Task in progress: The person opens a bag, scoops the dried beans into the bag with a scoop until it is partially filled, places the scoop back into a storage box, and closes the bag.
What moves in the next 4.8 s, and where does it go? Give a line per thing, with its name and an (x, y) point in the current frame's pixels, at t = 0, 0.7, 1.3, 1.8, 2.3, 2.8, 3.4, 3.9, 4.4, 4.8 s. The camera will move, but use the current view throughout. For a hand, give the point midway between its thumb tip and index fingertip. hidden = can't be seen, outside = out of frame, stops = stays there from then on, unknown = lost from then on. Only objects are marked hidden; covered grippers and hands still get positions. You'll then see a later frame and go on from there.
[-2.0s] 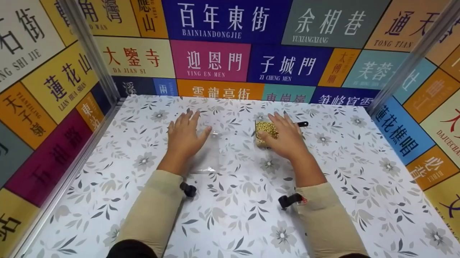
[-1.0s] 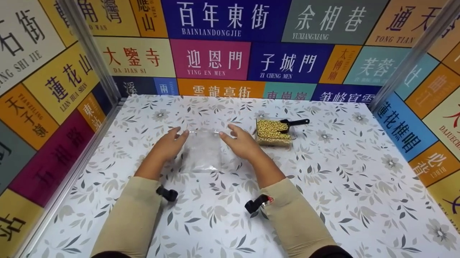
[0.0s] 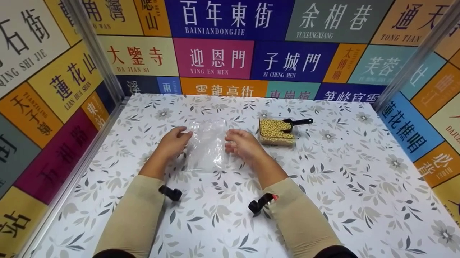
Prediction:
clear plastic zip bag: (206, 146) (209, 143) (236, 131) (253, 129) (252, 126) (252, 126) (253, 131) (251, 135) (256, 136) (257, 138)
left hand: (194, 126) (196, 123) (222, 110) (239, 109) (239, 111) (237, 111) (244, 112) (254, 109) (259, 108) (260, 111)
right hand: (232, 129) (233, 126) (260, 114) (277, 113) (276, 116) (276, 115) (273, 109) (266, 108) (261, 107) (261, 110)

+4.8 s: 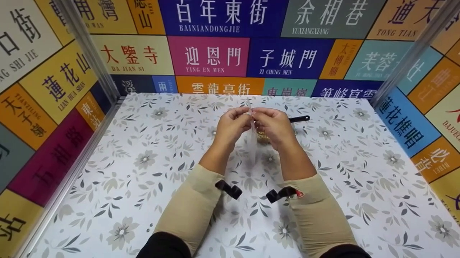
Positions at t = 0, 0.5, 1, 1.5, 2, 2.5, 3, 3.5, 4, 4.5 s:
clear plastic zip bag: (252, 136) (253, 136) (252, 137) (252, 136) (252, 135) (253, 134) (253, 135) (253, 133) (251, 131) (249, 126)
left hand: (256, 109) (259, 110) (257, 110) (255, 110) (257, 110) (256, 111) (255, 112) (253, 114) (252, 117) (243, 116)
right hand: (256, 108) (257, 108) (257, 108) (258, 108) (256, 108) (258, 109) (256, 109) (258, 113) (257, 114) (266, 113)

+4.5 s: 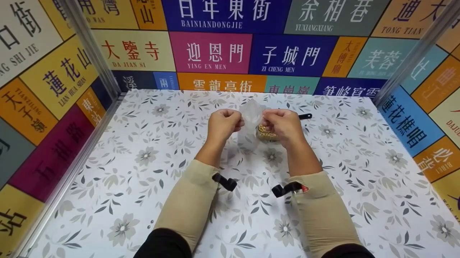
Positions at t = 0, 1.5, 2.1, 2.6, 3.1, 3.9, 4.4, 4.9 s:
black plastic scoop: (305, 116) (305, 116) (305, 116) (305, 116) (287, 118) stops
right hand: (268, 111) (269, 106) (274, 103) (295, 97) (300, 107) (296, 115) stops

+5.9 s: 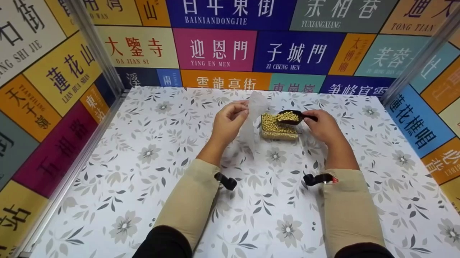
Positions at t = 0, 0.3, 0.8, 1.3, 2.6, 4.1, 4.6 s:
black plastic scoop: (291, 117) (291, 116) (291, 103) (271, 92) (288, 101) (285, 124) (283, 124)
right hand: (307, 113) (307, 113) (308, 102) (294, 87) (310, 97) (299, 122) (299, 121)

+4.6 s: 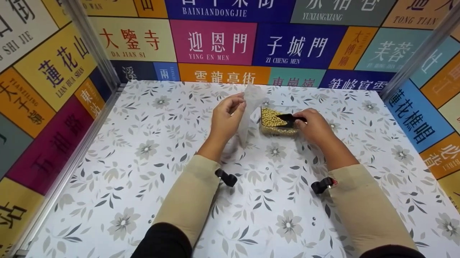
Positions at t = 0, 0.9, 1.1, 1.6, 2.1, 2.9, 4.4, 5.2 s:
black plastic scoop: (287, 120) (292, 108) (292, 103) (284, 87) (271, 86) (274, 88) (291, 112) (283, 117)
right hand: (299, 116) (308, 107) (309, 102) (303, 83) (289, 80) (291, 83) (306, 107) (295, 112)

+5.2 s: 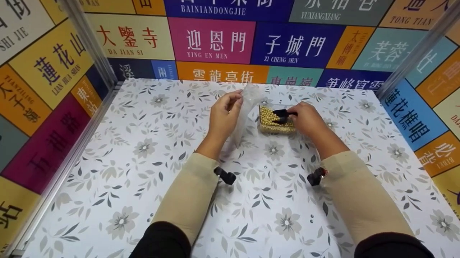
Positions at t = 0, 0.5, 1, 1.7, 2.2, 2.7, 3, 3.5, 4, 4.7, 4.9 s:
black plastic scoop: (282, 115) (279, 116) (280, 115) (288, 111) (291, 94) (277, 86) (271, 85) (273, 85) (290, 92) (295, 119) (294, 119)
right hand: (293, 111) (290, 112) (293, 110) (304, 108) (309, 93) (296, 81) (290, 80) (292, 80) (309, 88) (310, 112) (308, 113)

